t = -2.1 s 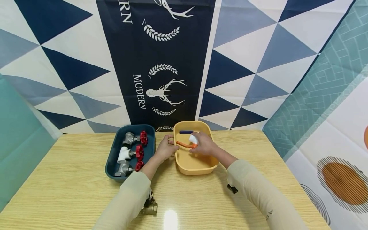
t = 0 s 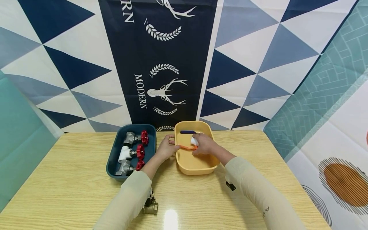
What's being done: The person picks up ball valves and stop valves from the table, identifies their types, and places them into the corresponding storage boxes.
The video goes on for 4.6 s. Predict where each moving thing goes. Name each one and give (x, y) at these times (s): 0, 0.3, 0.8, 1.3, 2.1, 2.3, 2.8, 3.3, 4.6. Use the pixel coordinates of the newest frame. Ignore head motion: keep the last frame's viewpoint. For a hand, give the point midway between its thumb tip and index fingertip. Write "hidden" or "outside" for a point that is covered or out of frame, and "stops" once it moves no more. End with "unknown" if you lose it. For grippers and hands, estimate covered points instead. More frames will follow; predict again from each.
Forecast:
left hand: (183, 141) (183, 141) (183, 141) (183, 141) (183, 141) (183, 140) (181, 139) (182, 141) (177, 159)
right hand: (198, 145) (198, 145) (198, 145) (199, 145) (201, 145) (201, 142) (205, 137) (213, 135) (218, 141)

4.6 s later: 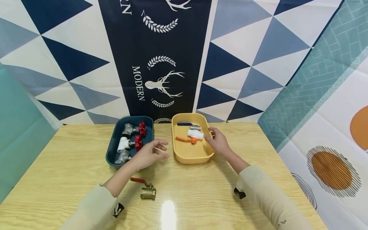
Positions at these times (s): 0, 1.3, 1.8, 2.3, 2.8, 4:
left hand: (175, 149) (167, 176) (164, 183) (160, 187) (159, 191) (155, 193)

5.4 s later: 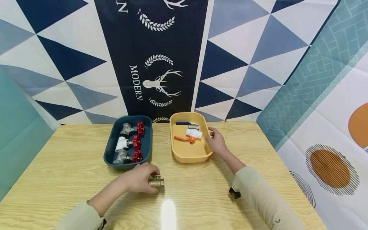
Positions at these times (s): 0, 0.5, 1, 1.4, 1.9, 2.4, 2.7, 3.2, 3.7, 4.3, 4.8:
brass ball valve with red handle: (156, 182) (164, 181) (171, 174) (173, 169) (174, 164) (175, 158) (176, 153) (176, 145) (176, 141) (176, 137) (177, 135)
left hand: (163, 184) (170, 181) (178, 176) (180, 171) (181, 166) (182, 159) (183, 155) (182, 147) (182, 142) (183, 139) (183, 136)

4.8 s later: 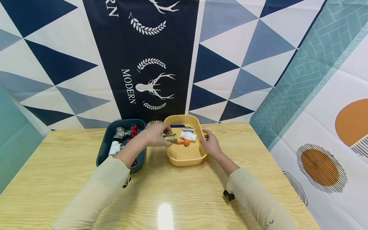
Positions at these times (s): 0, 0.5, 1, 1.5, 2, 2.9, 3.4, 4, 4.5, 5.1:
brass ball valve with red handle: (171, 137) (172, 135) (175, 133) (175, 132) (175, 131) (178, 128) (179, 127) (180, 126) stops
left hand: (177, 139) (179, 136) (181, 134) (182, 133) (181, 132) (185, 130) (187, 129) (187, 127) stops

